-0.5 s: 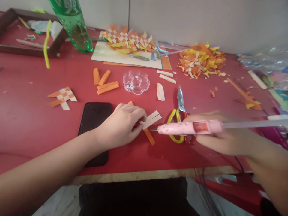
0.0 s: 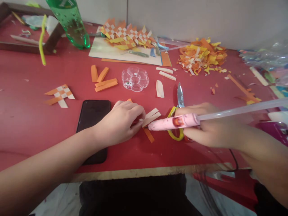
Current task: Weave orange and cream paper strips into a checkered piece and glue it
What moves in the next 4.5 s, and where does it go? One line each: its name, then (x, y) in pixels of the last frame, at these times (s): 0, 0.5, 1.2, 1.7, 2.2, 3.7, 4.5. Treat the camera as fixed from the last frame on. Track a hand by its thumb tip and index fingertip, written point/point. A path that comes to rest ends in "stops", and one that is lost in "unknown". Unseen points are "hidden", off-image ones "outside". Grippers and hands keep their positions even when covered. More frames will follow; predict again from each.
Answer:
pink hot glue gun: (181, 122) (178, 122) (178, 123) (173, 123) (213, 98) (212, 95) (212, 95)
folded cream paper strip: (160, 89) (160, 89) (160, 89) (160, 89) (160, 89) (147, 107) (149, 105)
left hand: (140, 121)/(141, 121) (140, 121)/(141, 121) (138, 121)/(140, 122) (141, 121)/(141, 122) (138, 121)/(141, 121) (144, 103)/(142, 98) (146, 105)/(143, 106)
right hand: (184, 125)/(190, 128) (184, 126)/(188, 129) (185, 125)/(193, 127) (182, 124)/(186, 127) (223, 98)/(211, 93) (151, 107)/(155, 103) (153, 106)/(153, 103)

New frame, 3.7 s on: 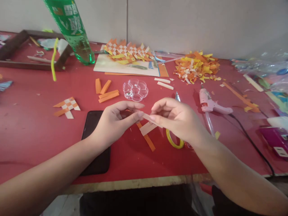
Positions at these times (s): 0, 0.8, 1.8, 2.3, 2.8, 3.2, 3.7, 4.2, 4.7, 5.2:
folded cream paper strip: (147, 117) (148, 115) (157, 131) (156, 130) (157, 130) (158, 129) (156, 130) (154, 130) (155, 130) (153, 132)
left hand: (144, 114)/(142, 108) (146, 115)/(143, 116) (138, 130)/(143, 131) (140, 134)/(143, 133) (141, 134)/(143, 133) (142, 133)/(142, 131) (141, 135)/(145, 136) (144, 136)/(145, 136) (146, 134)/(143, 136) (145, 132)/(145, 136)
right hand: (150, 117)/(154, 113) (152, 116)/(152, 113) (153, 133)/(146, 134) (155, 133)/(147, 134) (155, 134)/(148, 135) (156, 133)/(149, 132) (160, 129)/(155, 133) (160, 126)/(155, 130) (163, 120)/(161, 123) (154, 130)/(151, 133)

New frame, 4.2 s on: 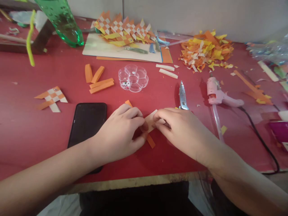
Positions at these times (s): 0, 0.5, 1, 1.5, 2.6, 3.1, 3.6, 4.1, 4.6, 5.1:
orange and cream paper weave: (148, 126) (149, 125) (148, 125) (146, 121) (154, 119) (149, 123) (148, 136) (148, 136) (149, 139) (149, 114)
folded cream paper strip: (154, 125) (155, 125) (153, 127) (149, 121) (162, 122) (157, 129) (154, 145) (154, 145) (154, 144) hidden
left hand: (143, 131)/(143, 132) (145, 130)/(142, 132) (144, 128)/(144, 131) (139, 114)/(146, 109) (147, 111)/(144, 112) (133, 102)/(134, 102) (97, 87)/(101, 84) (117, 91)/(119, 87) (157, 131)/(153, 122) (147, 106)/(142, 101)
right hand: (161, 121)/(155, 125) (165, 114)/(163, 117) (154, 126)/(150, 129) (156, 125)/(151, 129) (157, 106)/(161, 113) (150, 113)/(149, 102) (153, 131)/(151, 119) (156, 117)/(156, 111) (156, 128)/(159, 127) (158, 113)/(158, 100)

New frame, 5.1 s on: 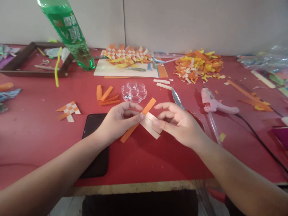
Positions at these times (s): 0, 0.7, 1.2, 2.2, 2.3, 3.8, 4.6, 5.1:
orange and cream paper weave: (147, 122) (150, 125) (149, 128) (149, 128) (150, 128) (143, 114) (148, 119) (149, 120)
left hand: (145, 115)/(141, 111) (149, 123)/(146, 120) (150, 126)/(149, 123) (152, 128)/(151, 125) (153, 128)/(153, 127) (143, 111)/(142, 114) (150, 120)/(146, 121) (150, 119)/(152, 124)
right hand: (154, 121)/(155, 110) (157, 123)/(150, 121) (151, 122)/(156, 115) (151, 123)/(154, 128) (152, 123)/(155, 129) (157, 116)/(159, 107) (162, 113)/(163, 112) (164, 113)/(166, 111)

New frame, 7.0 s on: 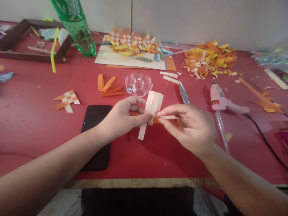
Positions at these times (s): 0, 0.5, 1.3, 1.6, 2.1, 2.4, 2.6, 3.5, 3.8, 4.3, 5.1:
orange and cream paper weave: (151, 114) (150, 114) (152, 113) (156, 117) (158, 121) (159, 117) (160, 116) (154, 116) (147, 120) (147, 120) (145, 122)
orange paper strip: (109, 83) (109, 83) (109, 83) (109, 83) (109, 83) (109, 83) (109, 83) (109, 83) (109, 83) (145, 84) (172, 119)
left hand: (154, 115)/(149, 108) (154, 115)/(153, 105) (156, 118)/(149, 100) (155, 125)/(151, 101) (157, 131)/(154, 105) (159, 122)/(153, 100) (158, 121)/(153, 101) (126, 88)/(128, 87) (108, 85)/(109, 81) (138, 93)/(139, 80) (145, 121)/(135, 115)
right hand: (162, 121)/(164, 112) (162, 122)/(158, 122) (183, 121)/(176, 116) (162, 120)/(160, 123) (159, 128)/(161, 130) (161, 123)/(162, 124) (160, 123)/(160, 122) (155, 123)/(160, 109) (162, 117)/(163, 111) (170, 112)/(167, 109) (166, 108)/(166, 108)

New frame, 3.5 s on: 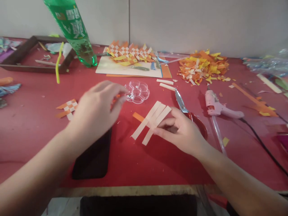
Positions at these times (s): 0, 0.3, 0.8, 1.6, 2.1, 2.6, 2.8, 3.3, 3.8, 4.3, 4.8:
orange and cream paper weave: (151, 122) (144, 126) (144, 126) (143, 128) (151, 123) (152, 119) (150, 120) (152, 123) (148, 121) (146, 127) (147, 130)
orange paper strip: (108, 92) (109, 91) (141, 93) (168, 125) (164, 135) (166, 130) (161, 129) (164, 126) (170, 126) (162, 128) (153, 131)
left hand: (124, 97)/(126, 95) (108, 93)/(109, 90) (135, 102)/(135, 90) (143, 127)/(133, 121) (147, 126)/(143, 118) (151, 114)/(146, 117) (151, 114)/(149, 114) (154, 119)/(152, 114) (143, 120)/(142, 109) (135, 131)/(140, 97) (142, 138)/(145, 134)
right hand: (152, 129)/(157, 115) (158, 123)/(159, 118) (164, 119)/(162, 116) (161, 115)/(162, 114) (155, 125)/(157, 126) (156, 120)/(159, 120) (156, 121)/(158, 118) (157, 117)/(165, 103) (166, 114)/(171, 102) (160, 121)/(161, 110) (155, 128)/(148, 110)

